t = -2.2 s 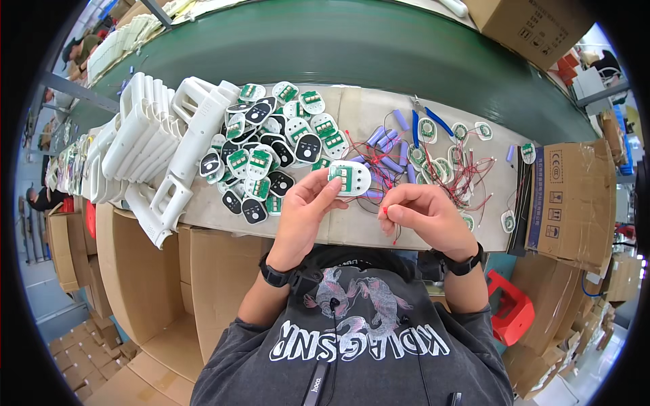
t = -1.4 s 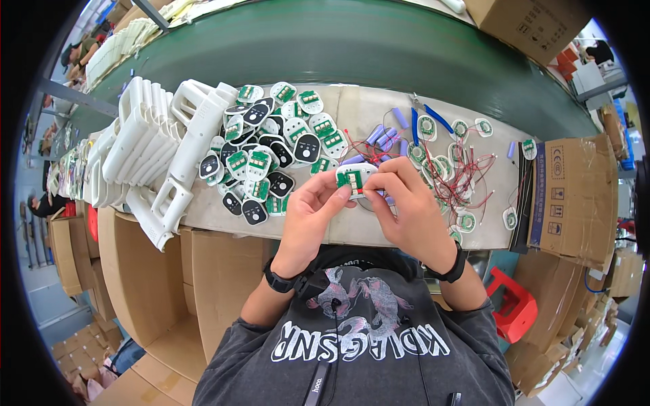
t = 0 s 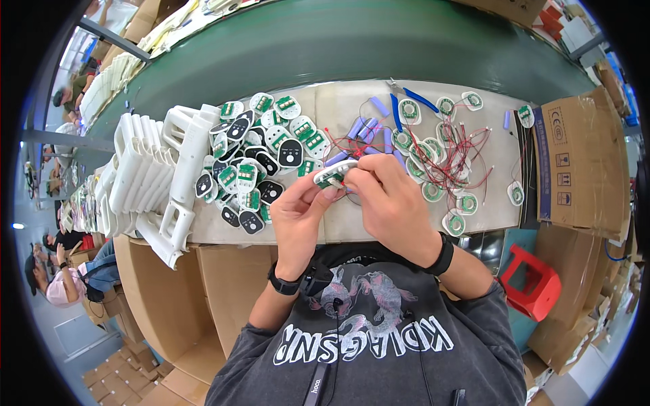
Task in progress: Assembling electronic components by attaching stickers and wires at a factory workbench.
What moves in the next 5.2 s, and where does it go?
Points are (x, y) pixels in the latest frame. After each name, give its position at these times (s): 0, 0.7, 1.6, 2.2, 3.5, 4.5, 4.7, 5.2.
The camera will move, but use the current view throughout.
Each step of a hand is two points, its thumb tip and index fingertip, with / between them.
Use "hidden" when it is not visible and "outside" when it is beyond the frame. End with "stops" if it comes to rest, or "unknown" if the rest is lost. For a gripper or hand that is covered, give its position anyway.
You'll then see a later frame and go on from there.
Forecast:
white oval panel with green circuit board: (335, 173) (336, 175) (335, 177) (341, 203) (357, 195) (366, 175) (384, 173) (381, 176)
purple battery with red connector lead: hidden hidden hidden (360, 213) (360, 217) (380, 203) (387, 202) (385, 198)
left hand: (333, 191)/(328, 166) (331, 185)/(330, 170) (329, 187)/(329, 169) (334, 209)/(337, 193) (350, 193)/(352, 180) (365, 181)/(367, 167) (382, 179)/(384, 165) (375, 178)/(378, 164)
right hand: (359, 184)/(356, 175) (355, 186)/(354, 182) (351, 196)/(351, 188) (417, 149)/(418, 146) (430, 148)/(431, 137) (453, 113)/(454, 128) (459, 114)/(457, 112) (500, 94)/(498, 99)

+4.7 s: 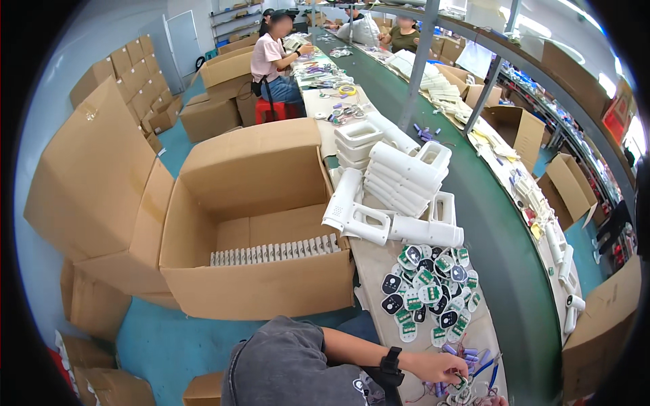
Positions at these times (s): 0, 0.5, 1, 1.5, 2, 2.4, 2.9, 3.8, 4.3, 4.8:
white oval panel with green circuit board: (459, 381) (452, 379) (451, 378) (449, 386) (445, 386) (462, 378) (465, 381) (455, 360) (459, 364) (450, 365)
small white oval module with red wires: hidden hidden hidden hidden hidden hidden (438, 403) (460, 403) (461, 397) (463, 393)
left hand: (456, 382)/(462, 378) (451, 377)/(458, 374) (450, 378)/(455, 375) (448, 389)/(454, 388) (445, 389)/(450, 387) (459, 383)/(467, 381) (460, 381)/(470, 379) (458, 357)/(461, 355) (461, 361)/(466, 358) (451, 364)/(457, 362)
right hand: (498, 398)/(497, 396) outside outside (464, 390)/(464, 389) (458, 392)/(458, 390) (465, 405)/(470, 401) (459, 405)/(468, 404) outside/(487, 401) (461, 405)/(473, 392) (452, 405)/(469, 395)

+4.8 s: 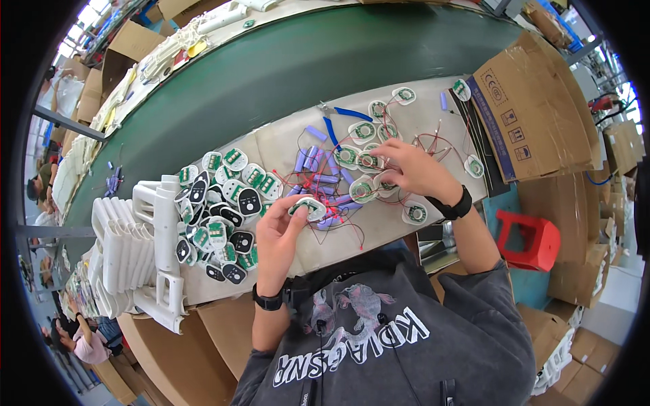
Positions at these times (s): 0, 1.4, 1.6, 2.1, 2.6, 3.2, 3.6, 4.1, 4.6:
white oval panel with green circuit board: (308, 209) (324, 207) (332, 193) (332, 195) (330, 193) (323, 197) (252, 196) (292, 195) (251, 223)
purple battery with red connector lead: hidden (332, 228) (334, 222) (347, 221) (347, 218) (345, 218) hidden hidden hidden
left hand: (304, 210)/(306, 196) (309, 204)/(313, 191) (301, 207)/(296, 183) (331, 208)/(321, 175) (342, 207)/(325, 169) (332, 208)/(314, 177) (260, 201)/(248, 170) (262, 199)/(289, 169) (228, 229)/(254, 207)
right hand: (387, 177)/(377, 154) (337, 222)/(336, 210) (344, 204)/(342, 204) (351, 203)/(349, 192) (346, 202)/(347, 198) (343, 204)/(343, 200) (358, 194)/(360, 191) (362, 188)/(359, 185) (357, 191)/(356, 191)

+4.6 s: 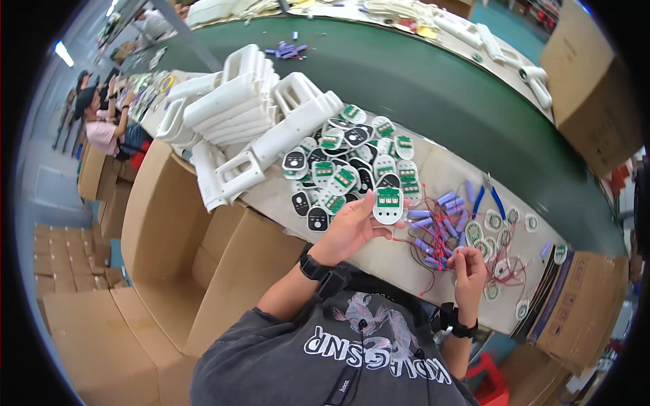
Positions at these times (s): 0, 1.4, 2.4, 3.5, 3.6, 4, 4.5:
white oval panel with green circuit board: (388, 204) outside hidden hidden hidden hidden hidden
black-faced oval panel with green circuit board: (388, 183) (388, 183) (388, 183) (388, 183) (388, 183) (391, 185) (405, 207)
purple battery with red connector lead: hidden hidden hidden (500, 247) (494, 250) (471, 259) (457, 252)
left hand: (369, 191)/(399, 196) outside unknown
right hand: (459, 254)/(458, 253) (441, 246)/(443, 244) (442, 246)/(444, 243) (537, 243)/(530, 239) (543, 239)/(537, 236) (489, 238)/(487, 235) (468, 248)/(466, 246)

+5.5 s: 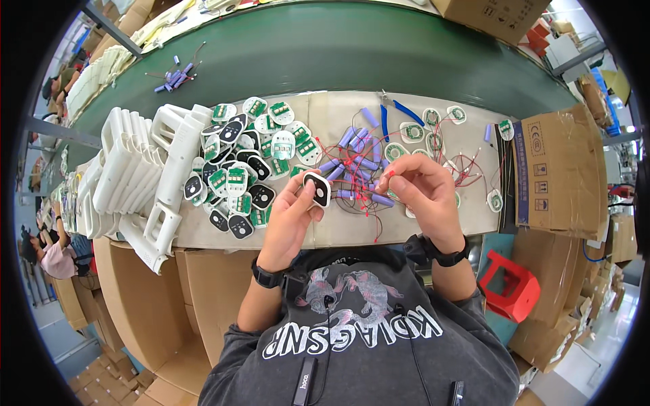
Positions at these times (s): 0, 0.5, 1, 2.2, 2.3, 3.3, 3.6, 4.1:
black-faced oval panel with green circuit board: (317, 189) (320, 193) (321, 192) (333, 184) (334, 183) (339, 186) (337, 180) (335, 178)
left hand: (307, 181)/(316, 176) (315, 195)/(314, 173) (335, 206)/(319, 167) (320, 189)/(325, 173) (321, 191)/(326, 174) (332, 195)/(330, 177) (331, 191)/(327, 173) (327, 188)/(326, 173)
right hand: (394, 181)/(389, 172) (386, 180)/(383, 173) (372, 191)/(366, 179) (357, 200)/(355, 194) (355, 199)/(354, 192) (354, 200)/(355, 193) (354, 193)/(353, 187) (352, 192)/(352, 186)

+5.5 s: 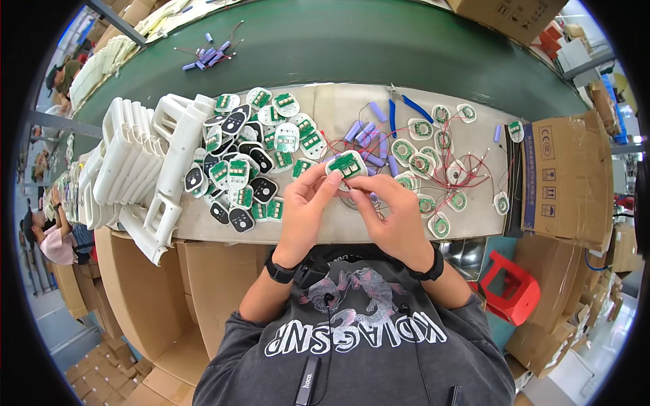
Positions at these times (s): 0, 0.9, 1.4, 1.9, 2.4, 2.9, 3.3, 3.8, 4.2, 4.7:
black-faced oval panel with green circuit board: (346, 168) (316, 178) (284, 156) (305, 173) (329, 179) (344, 187) (345, 191) (346, 189) (348, 186) (343, 184)
purple battery with red connector lead: hidden hidden (293, 185) (333, 194) (337, 205) (348, 209) (347, 219) (349, 216) (351, 213) hidden
left hand: (337, 178)/(343, 161) (301, 175)/(313, 170) (253, 156)/(269, 141) (281, 169)/(294, 163) (308, 172)/(321, 165) (327, 178)/(338, 172) (329, 178)/(337, 174) (326, 177)/(338, 172) (334, 186)/(336, 163) (347, 202)/(335, 152)
right hand: (358, 192)/(358, 183) (389, 193)/(386, 179) (390, 197)/(392, 191) (376, 196)/(375, 189) (365, 199)/(364, 189) (358, 200)/(361, 198) (359, 207)/(362, 207) (361, 202)/(363, 204) (364, 199)/(362, 202) (360, 197)/(358, 188)

